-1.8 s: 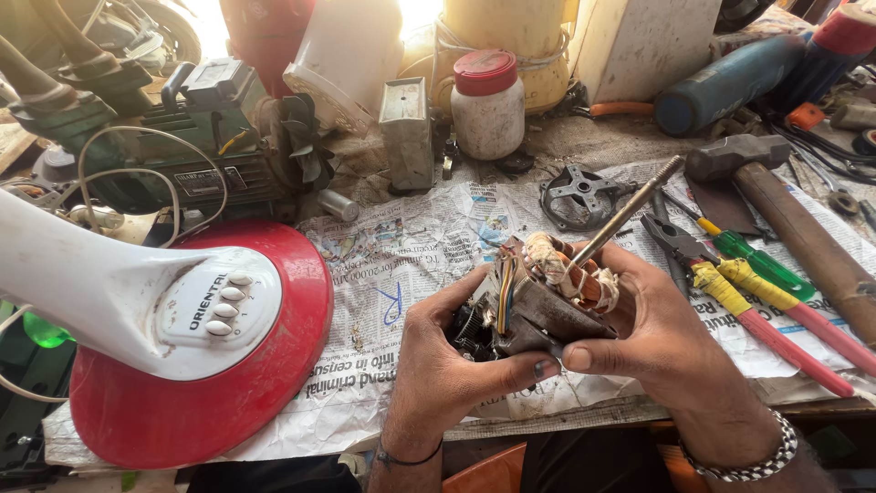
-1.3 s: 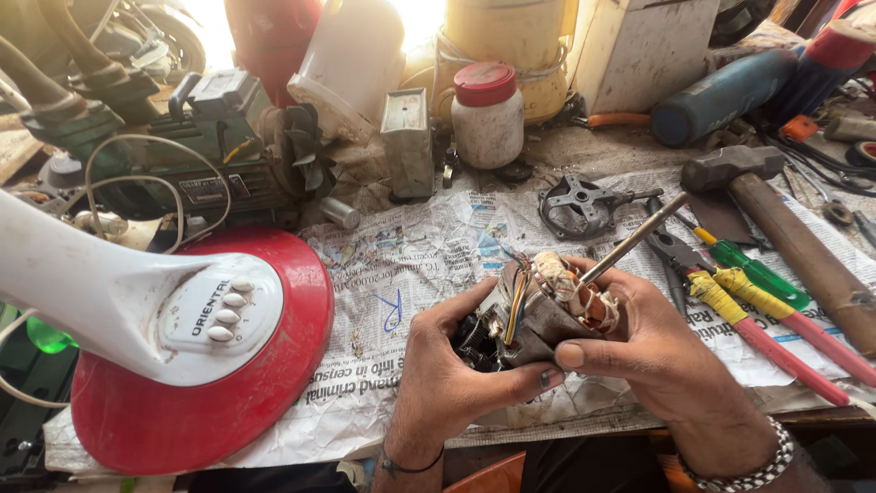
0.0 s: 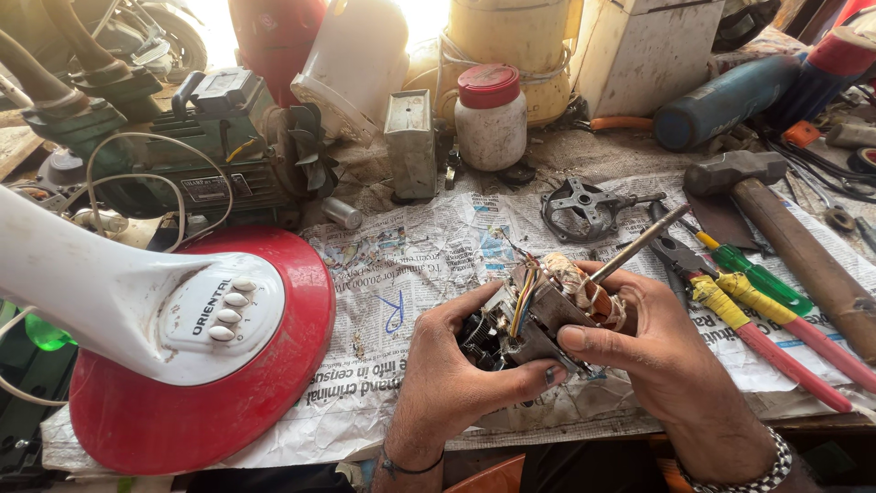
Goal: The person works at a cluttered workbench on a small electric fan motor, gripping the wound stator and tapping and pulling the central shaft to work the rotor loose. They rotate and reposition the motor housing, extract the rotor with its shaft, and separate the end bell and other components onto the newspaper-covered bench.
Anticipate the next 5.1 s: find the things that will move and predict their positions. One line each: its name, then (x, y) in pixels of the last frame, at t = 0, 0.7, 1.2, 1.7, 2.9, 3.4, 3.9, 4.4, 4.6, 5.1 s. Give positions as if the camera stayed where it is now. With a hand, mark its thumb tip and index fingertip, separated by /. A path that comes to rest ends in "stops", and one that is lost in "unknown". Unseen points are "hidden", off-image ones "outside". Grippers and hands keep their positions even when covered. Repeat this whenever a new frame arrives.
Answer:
small electric fan motor with shaft: (537, 315) (539, 316) (546, 339) (555, 345) (563, 310) (573, 312) (583, 311) (583, 310) (580, 310) (585, 297)
left hand: (552, 375)/(534, 306) (553, 372)/(539, 312) (559, 374)/(524, 268) (537, 352)/(513, 302) (575, 377)/(534, 295) (579, 390)/(547, 322) (581, 390)/(530, 302) (581, 385)/(507, 267) (579, 385)/(503, 262) (568, 379)/(462, 249)
right hand: (572, 336)/(550, 278) (573, 329)/(549, 278) (590, 338)/(550, 296) (588, 325)/(544, 300) (610, 283)/(569, 268) (630, 295)/(581, 269) (641, 306)/(588, 265) (642, 307)/(595, 268) (633, 307)/(589, 268) (646, 319)/(625, 274)

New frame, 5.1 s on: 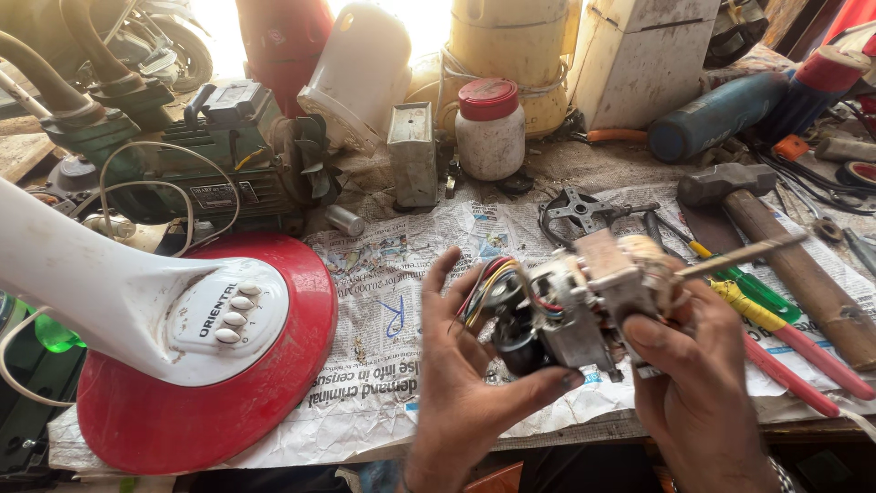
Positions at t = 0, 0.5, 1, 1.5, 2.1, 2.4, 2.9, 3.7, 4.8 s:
small electric fan motor with shaft: (582, 304) (571, 331) (549, 361) (546, 354) (554, 346) (567, 360) (565, 357) (537, 340) (515, 331)
left hand: (564, 384)/(461, 256) (506, 363)/(565, 309) (495, 370)/(560, 323) (486, 369)/(553, 317) (525, 363)/(547, 292) (545, 366)/(546, 299) (551, 349)/(555, 306) (518, 326)/(540, 302) (495, 306)/(528, 293)
right hand: (641, 326)/(620, 282) (548, 371)/(633, 266) (486, 392)/(604, 314) (558, 432)/(610, 297) (565, 400)/(595, 300) (561, 402)/(606, 314) (551, 388)/(616, 310) (527, 411)/(585, 302) (758, 339)/(573, 279)

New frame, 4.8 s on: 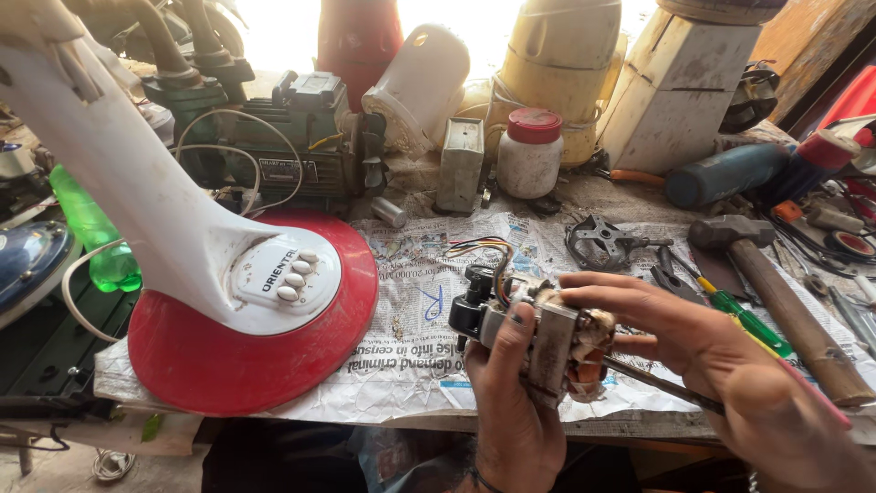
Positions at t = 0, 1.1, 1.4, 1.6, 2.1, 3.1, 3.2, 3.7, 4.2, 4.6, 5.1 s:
small electric fan motor with shaft: (534, 336) (593, 372) (606, 401) (606, 407) (574, 351) (627, 363) (630, 362) (613, 346) (577, 343) (560, 332) (527, 328)
left hand: (517, 311)/(546, 304) (606, 423)/(557, 306) (504, 354)/(610, 323) (504, 345)/(591, 318) (617, 414)/(540, 302) (697, 417)/(587, 292) (716, 425)/(596, 297) (679, 413)/(588, 301) (657, 432)/(604, 335) (593, 376)/(550, 295) (457, 307)/(521, 288)
right hand: (764, 353)/(587, 298) (687, 469)/(664, 393) (726, 415)/(729, 344) (724, 454)/(741, 377) (680, 387)/(678, 359) (685, 406)/(674, 352) (678, 404)/(667, 353) (666, 401)/(653, 363) (661, 401)/(638, 385) (640, 381)/(634, 372) (550, 419)/(558, 273)

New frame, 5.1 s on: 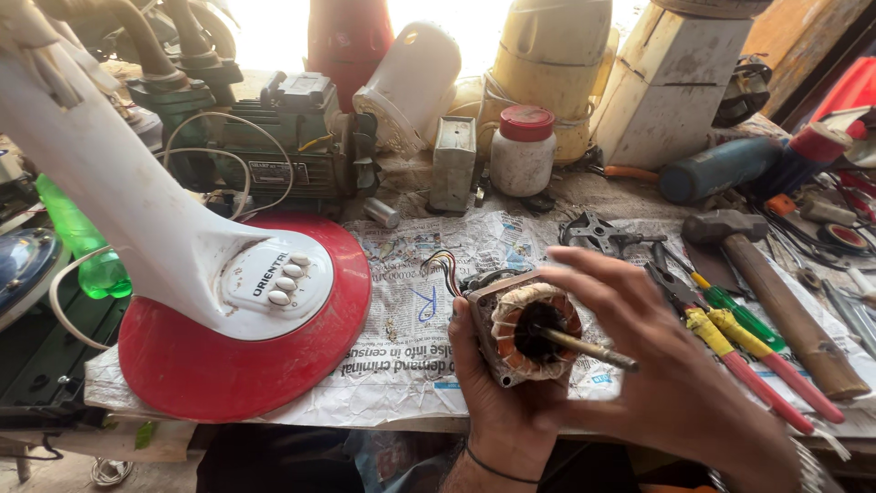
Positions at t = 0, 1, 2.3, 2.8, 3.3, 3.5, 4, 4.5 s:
small electric fan motor with shaft: (523, 326) (535, 287) (549, 315) (553, 313) (557, 326) (550, 337) (578, 384) (585, 397)
left hand: (453, 307)/(516, 286) (573, 359)/(473, 293) (606, 349)/(510, 268) (623, 378)/(503, 257) (608, 366)/(516, 254) (602, 387)/(517, 265) (620, 455)/(537, 346) (562, 441)/(536, 388)
right hand: (546, 418)/(552, 271) (517, 328)/(528, 245) (567, 275)/(563, 265) (573, 284)/(568, 271) (576, 304)/(570, 289) (573, 342)/(566, 311) (665, 389)/(630, 324) (654, 432)/(607, 344)

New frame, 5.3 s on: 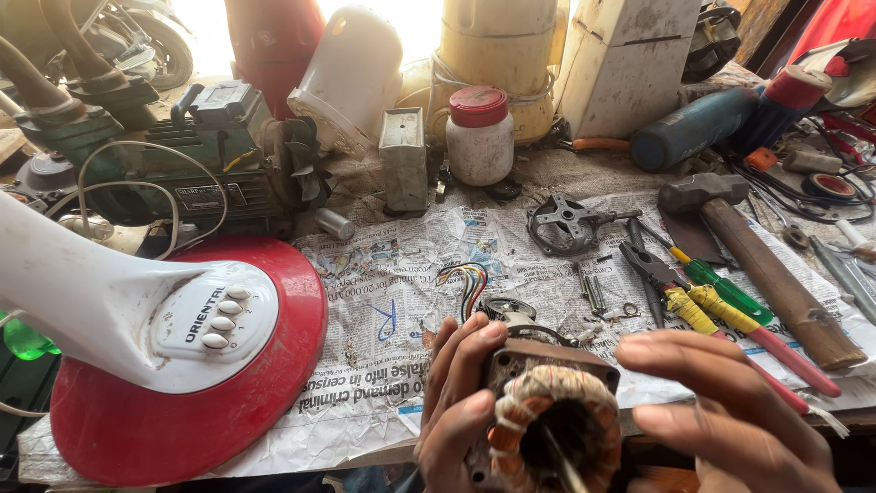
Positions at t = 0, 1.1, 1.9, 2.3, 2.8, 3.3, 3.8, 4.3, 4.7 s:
small electric fan motor with shaft: (545, 404) (554, 369) (529, 357) (519, 364) (522, 361) (532, 322) (524, 306) (505, 296) (473, 305)
left hand: (567, 432)/(484, 378) (596, 426)/(544, 314) (573, 420)/(514, 296) (559, 425)/(515, 303) (569, 424)/(518, 300) (586, 383)/(491, 283) (544, 355)/(466, 262) (442, 319)/(469, 279) (412, 310)/(450, 298)
right hand: (620, 473)/(640, 397) (620, 382)/(628, 360) (563, 349)/(575, 324) (546, 370)/(561, 337) (552, 376)/(564, 334) (554, 264)/(570, 258) (473, 196)/(492, 194) (466, 178)/(471, 207) (457, 184)/(463, 215)

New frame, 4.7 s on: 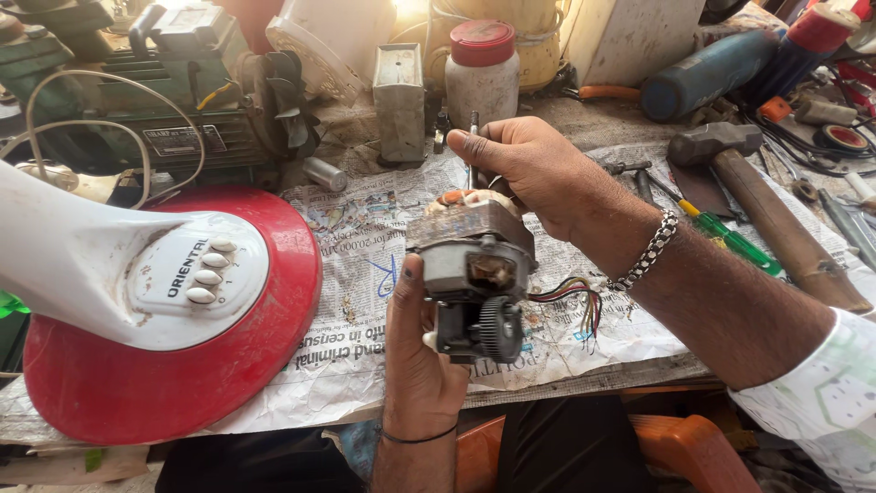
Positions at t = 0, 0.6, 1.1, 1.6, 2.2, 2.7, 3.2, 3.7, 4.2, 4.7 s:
small electric fan motor with shaft: (472, 263) (485, 266) (473, 270) (462, 266) (472, 286) (481, 317) (491, 315) (503, 313) (503, 323) (493, 327)
left hand: (410, 267)/(449, 255) (428, 272)/(469, 262) (406, 271)/(444, 249) (390, 265)/(456, 237) (405, 272)/(472, 243) (441, 324)/(496, 258) (467, 344)/(491, 258) (489, 339)/(499, 246) (461, 344)/(484, 261) (443, 330)/(495, 278)
right hand: (457, 134)/(462, 169) (468, 141)/(469, 169) (463, 153)/(463, 174) (458, 151)/(456, 176) (457, 171)/(455, 188) (470, 220)/(461, 219) (476, 265)/(466, 258) (506, 288)/(472, 246) (561, 380)/(453, 273) (537, 369)/(452, 263)

